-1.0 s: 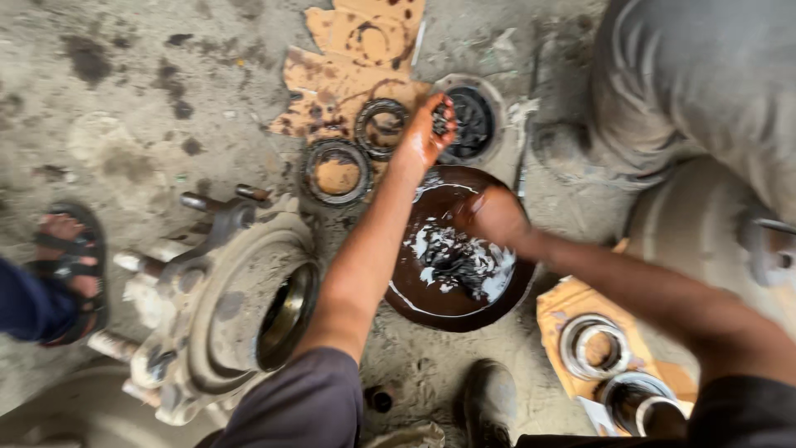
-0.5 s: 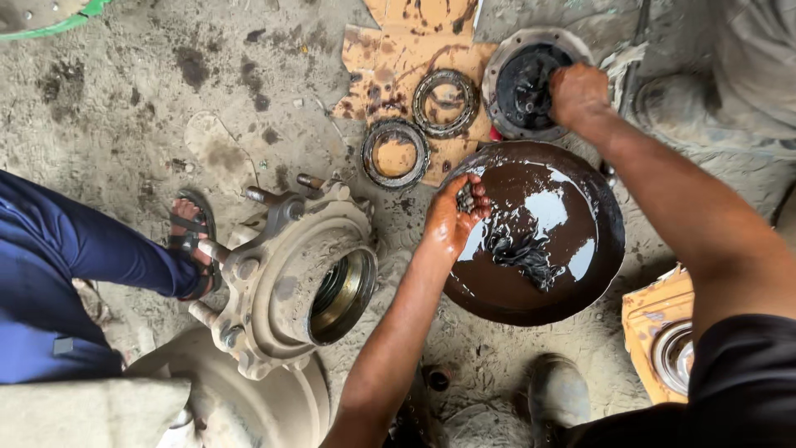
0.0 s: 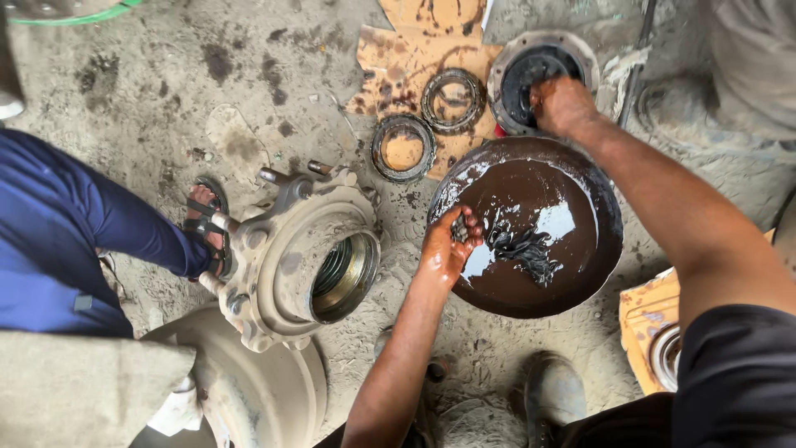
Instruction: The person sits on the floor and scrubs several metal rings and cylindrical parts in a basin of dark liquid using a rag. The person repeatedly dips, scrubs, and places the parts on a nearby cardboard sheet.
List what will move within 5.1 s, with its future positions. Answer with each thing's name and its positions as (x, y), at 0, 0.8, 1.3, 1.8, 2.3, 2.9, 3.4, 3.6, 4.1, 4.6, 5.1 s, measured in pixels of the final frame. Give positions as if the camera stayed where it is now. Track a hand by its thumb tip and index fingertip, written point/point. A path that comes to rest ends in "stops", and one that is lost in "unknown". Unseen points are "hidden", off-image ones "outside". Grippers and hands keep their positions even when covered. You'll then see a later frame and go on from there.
handful of small greasy bolts: (460, 229) (456, 250) (475, 251) (498, 252) (499, 258) (505, 254) (515, 250) (510, 247) stops
dark oil-soaked rag: (524, 250) (524, 250) (524, 250) (524, 250) (544, 281) (534, 291) stops
left hand: (458, 209)/(465, 214) (454, 231)/(461, 235) (468, 235)/(479, 233) (492, 237)/(501, 237) (492, 242)/(498, 240) (498, 239)/(507, 236) (505, 231)/(512, 233) (505, 232)/(514, 234) (506, 238)/(517, 233) (505, 240)/(515, 233) (502, 234)/(515, 226)
right hand: (544, 115)/(542, 98) (527, 109)/(521, 98) (492, 201)/(495, 194) (497, 269)/(495, 267) (523, 265)/(522, 248) (574, 210)/(575, 211) (543, 218)/(543, 215) (558, 221)/(560, 222) (528, 244)/(521, 234) (514, 255)/(518, 244) (539, 229)/(542, 230)

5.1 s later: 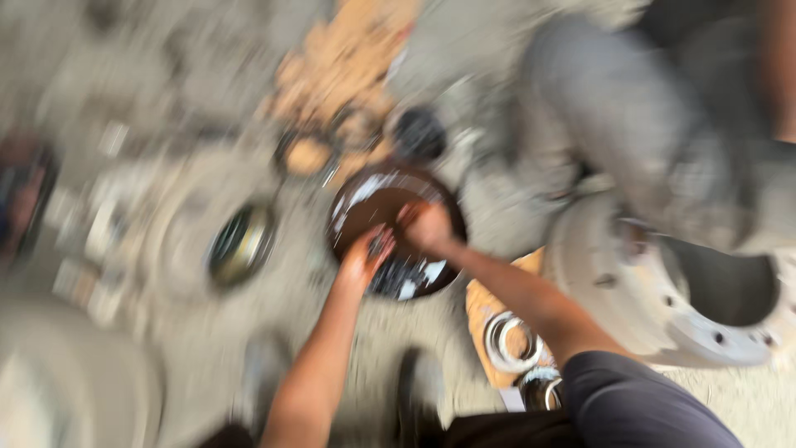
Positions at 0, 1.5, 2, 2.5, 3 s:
left hand: (374, 229)/(383, 225) (376, 236)/(381, 236) (375, 232)/(378, 242) (378, 235)/(381, 238) (375, 234)/(381, 233)
right hand: (406, 213)/(408, 216) (392, 221)/(399, 226) (411, 228)/(413, 230) (387, 227)/(387, 224) (388, 224)/(386, 228)

